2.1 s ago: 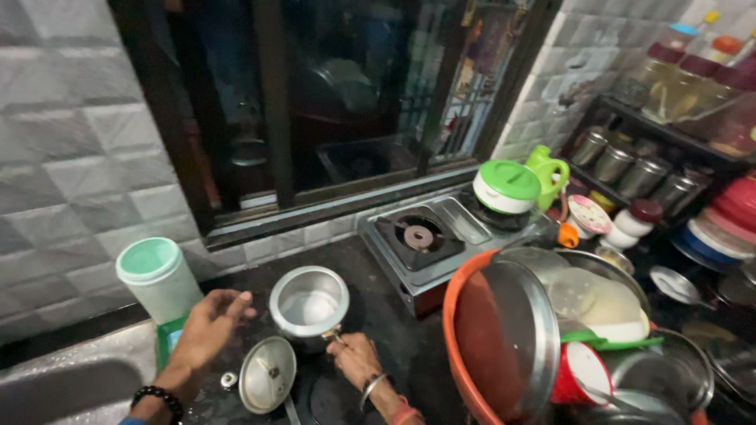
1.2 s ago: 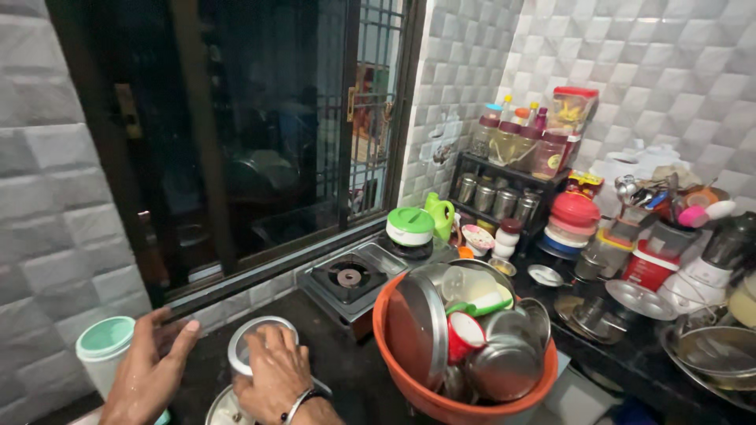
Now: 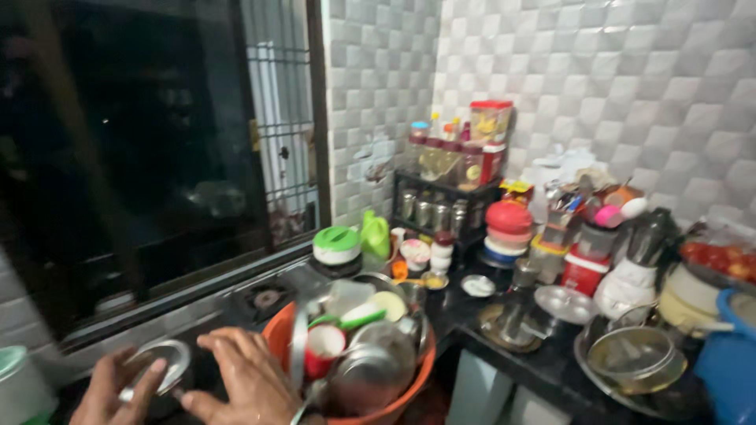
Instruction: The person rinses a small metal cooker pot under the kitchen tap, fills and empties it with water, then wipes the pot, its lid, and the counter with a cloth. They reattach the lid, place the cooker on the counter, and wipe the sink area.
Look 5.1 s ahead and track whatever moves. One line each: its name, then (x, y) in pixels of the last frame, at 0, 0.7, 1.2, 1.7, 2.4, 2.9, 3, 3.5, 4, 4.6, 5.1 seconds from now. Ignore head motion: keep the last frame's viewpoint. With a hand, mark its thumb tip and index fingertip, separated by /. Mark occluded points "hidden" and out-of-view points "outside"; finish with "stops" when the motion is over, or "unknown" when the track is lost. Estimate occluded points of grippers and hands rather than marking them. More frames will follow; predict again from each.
beige cloth: (591, 178) (591, 178) (591, 178) (585, 183) (552, 131) (359, 167) (312, 189) outside outside outside (102, 324)
left hand: (165, 366)/(133, 350) (532, 179)/(523, 171) (617, 132)/(599, 131) (596, 141)/(578, 141) (566, 83)/(568, 100) (397, 154)/(393, 147) (333, 167)/(327, 158) outside outside outside/(2, 283) (64, 388)/(71, 392)
right hand: (192, 403)/(206, 338) (538, 210)/(549, 184) (617, 161)/(622, 151) (599, 165)/(604, 167) (578, 83)/(560, 95) (403, 140)/(370, 136) (368, 161)/(323, 159) outside outside outside (98, 310)/(95, 304)

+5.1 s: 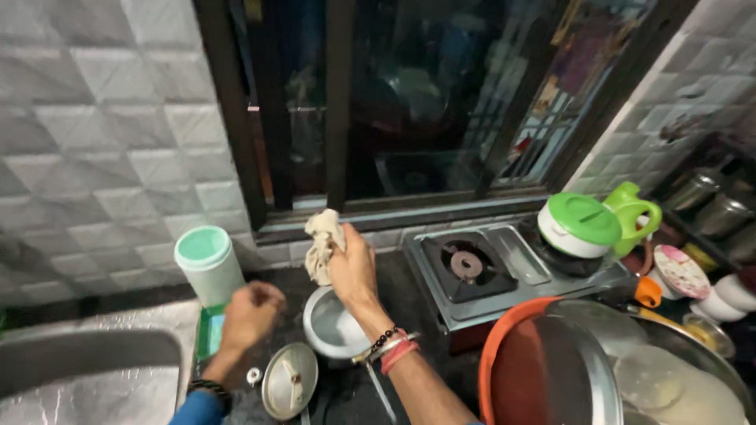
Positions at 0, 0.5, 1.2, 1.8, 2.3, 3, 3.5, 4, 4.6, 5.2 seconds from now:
metal cooker lid with long handle: (289, 380) (286, 354) (85, 259) outside outside outside outside outside (27, 224) (35, 231)
beige cloth: (323, 244) (299, 287) (52, 191) outside outside (97, 297) (4, 226) outside (128, 273) outside
left hand: (278, 297)/(281, 297) (319, 371)/(301, 361) (77, 257)/(109, 259) outside outside outside outside outside outside (50, 257)/(43, 215)
right hand: (332, 239)/(327, 227) (307, 275)/(311, 268) (62, 262)/(79, 198) outside outside (130, 205)/(122, 174) outside unknown

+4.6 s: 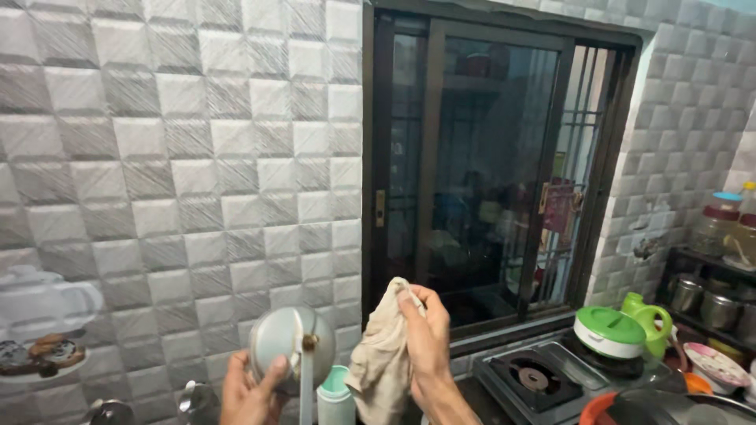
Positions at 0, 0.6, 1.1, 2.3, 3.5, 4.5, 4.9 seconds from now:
metal cooker lid with long handle: (292, 348) (291, 354) (291, 327) (254, 308) (252, 323) (237, 336) (270, 350)
beige cloth: (383, 354) (307, 347) (328, 356) (304, 319) (347, 337) (325, 374) (303, 339)
left hand: (278, 360)/(264, 348) (299, 370)/(283, 347) (281, 341)/(270, 326) (229, 280)/(243, 275) (223, 301)/(237, 296) (214, 312)/(226, 308) (264, 338)/(275, 328)
right hand: (393, 301)/(389, 294) (309, 314)/(303, 320) (342, 302)/(318, 310) (302, 337)/(308, 305) (364, 314)/(366, 314) (355, 357)/(345, 345) (310, 314)/(296, 296)

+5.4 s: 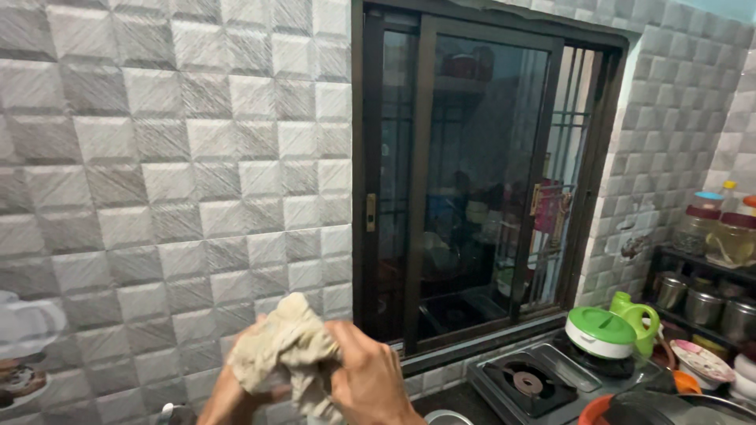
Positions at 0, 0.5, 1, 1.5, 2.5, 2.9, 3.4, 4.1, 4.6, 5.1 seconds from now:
metal cooker lid with long handle: (269, 366) (292, 359) (299, 381) (291, 314) (236, 275) (239, 273) (284, 299) (280, 314) (334, 318) (373, 352)
beige cloth: (289, 352) (317, 398) (303, 341) (287, 321) (356, 334) (313, 343) (306, 378) (412, 374) (423, 387) outside
left hand: (271, 344)/(276, 327) (261, 352)/(274, 356) (262, 331)/(291, 345) (251, 287)/(279, 310) (209, 246)/(211, 260) (203, 240)/(225, 254) (254, 266)/(272, 281) (261, 277)/(278, 293) (380, 347)/(387, 355) (427, 395)/(430, 394)
right hand: (337, 374)/(325, 338) (372, 389)/(362, 351) (302, 381)/(290, 346) (298, 351)/(283, 318) (377, 318)/(363, 288) (331, 334)/(325, 302) (345, 345)/(352, 316) (394, 361)/(390, 332) (423, 387)/(421, 355) outside/(453, 414)

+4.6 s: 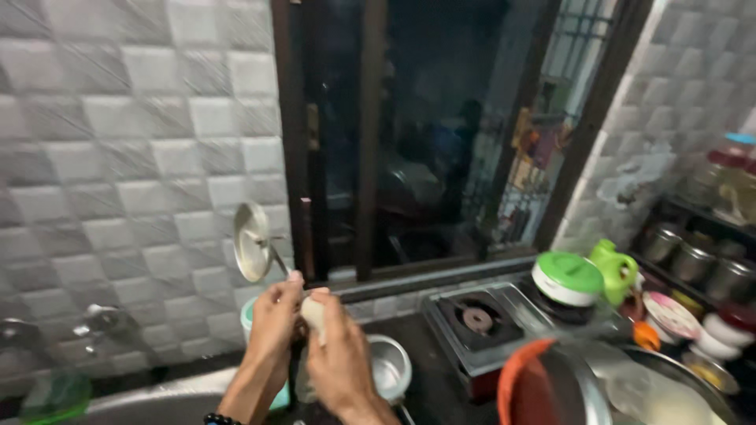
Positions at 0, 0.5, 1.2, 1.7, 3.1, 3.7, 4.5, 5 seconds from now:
small metal pressure cooker pot: (385, 368) (385, 368) (374, 371) (380, 382) (376, 373) (374, 372) (359, 361) (322, 314)
metal cooker lid with long handle: (252, 242) (301, 281) (437, 338) (447, 377) (434, 382) stops
beige cloth: (313, 325) (360, 406) outside outside outside (422, 422) (406, 337) (333, 297)
left hand: (288, 278)/(301, 286) (341, 329)/(348, 328) (424, 420)/outside outside (373, 401)/(374, 419) (376, 396)/(329, 378) (354, 354)/(354, 347) (298, 269)/(311, 293)
right hand: (315, 325)/(317, 292) (352, 388)/(357, 352) outside/(475, 409) outside (454, 406)/(469, 401) (442, 409)/(450, 387) (408, 351)/(418, 335) (309, 304)/(319, 271)

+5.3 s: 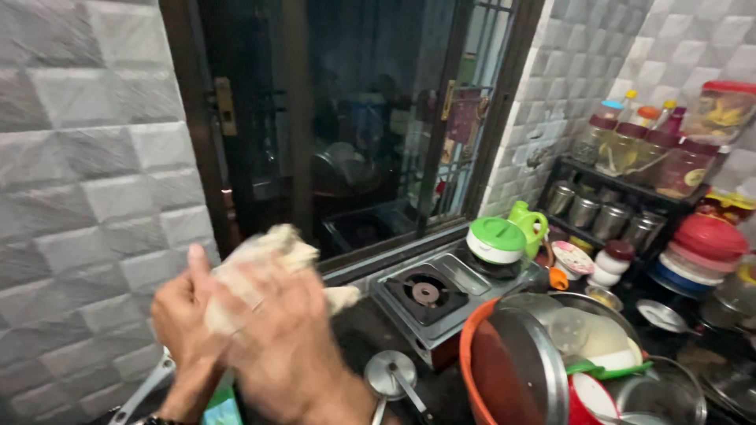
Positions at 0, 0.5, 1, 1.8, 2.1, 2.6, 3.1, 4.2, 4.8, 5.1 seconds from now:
small metal pressure cooker pot: (242, 301) (250, 302) (231, 259) (212, 221) (205, 223) (237, 265) (219, 212) (271, 243) (263, 279) (244, 282)
beige cloth: (269, 272) (275, 234) (295, 223) (287, 188) (261, 182) (290, 210) (299, 271) (271, 280) (291, 302) (281, 301)
left hand: (205, 249)/(220, 292) (176, 242)/(197, 300) (132, 229)/(178, 264) (94, 186)/(153, 199) (95, 169)/(158, 195) (158, 199)/(184, 248) (77, 189)/(155, 214) (188, 224)/(121, 177) (217, 236)/(223, 236) (204, 232)/(214, 234)
right hand: (215, 326)/(220, 271) (238, 248)/(250, 217) (303, 232)/(302, 206) (293, 168)/(284, 137) (262, 185)/(251, 149) (206, 184)/(237, 177) (312, 224)/(270, 229) (265, 304)/(262, 259) (253, 337)/(264, 335) (276, 310)/(275, 250)

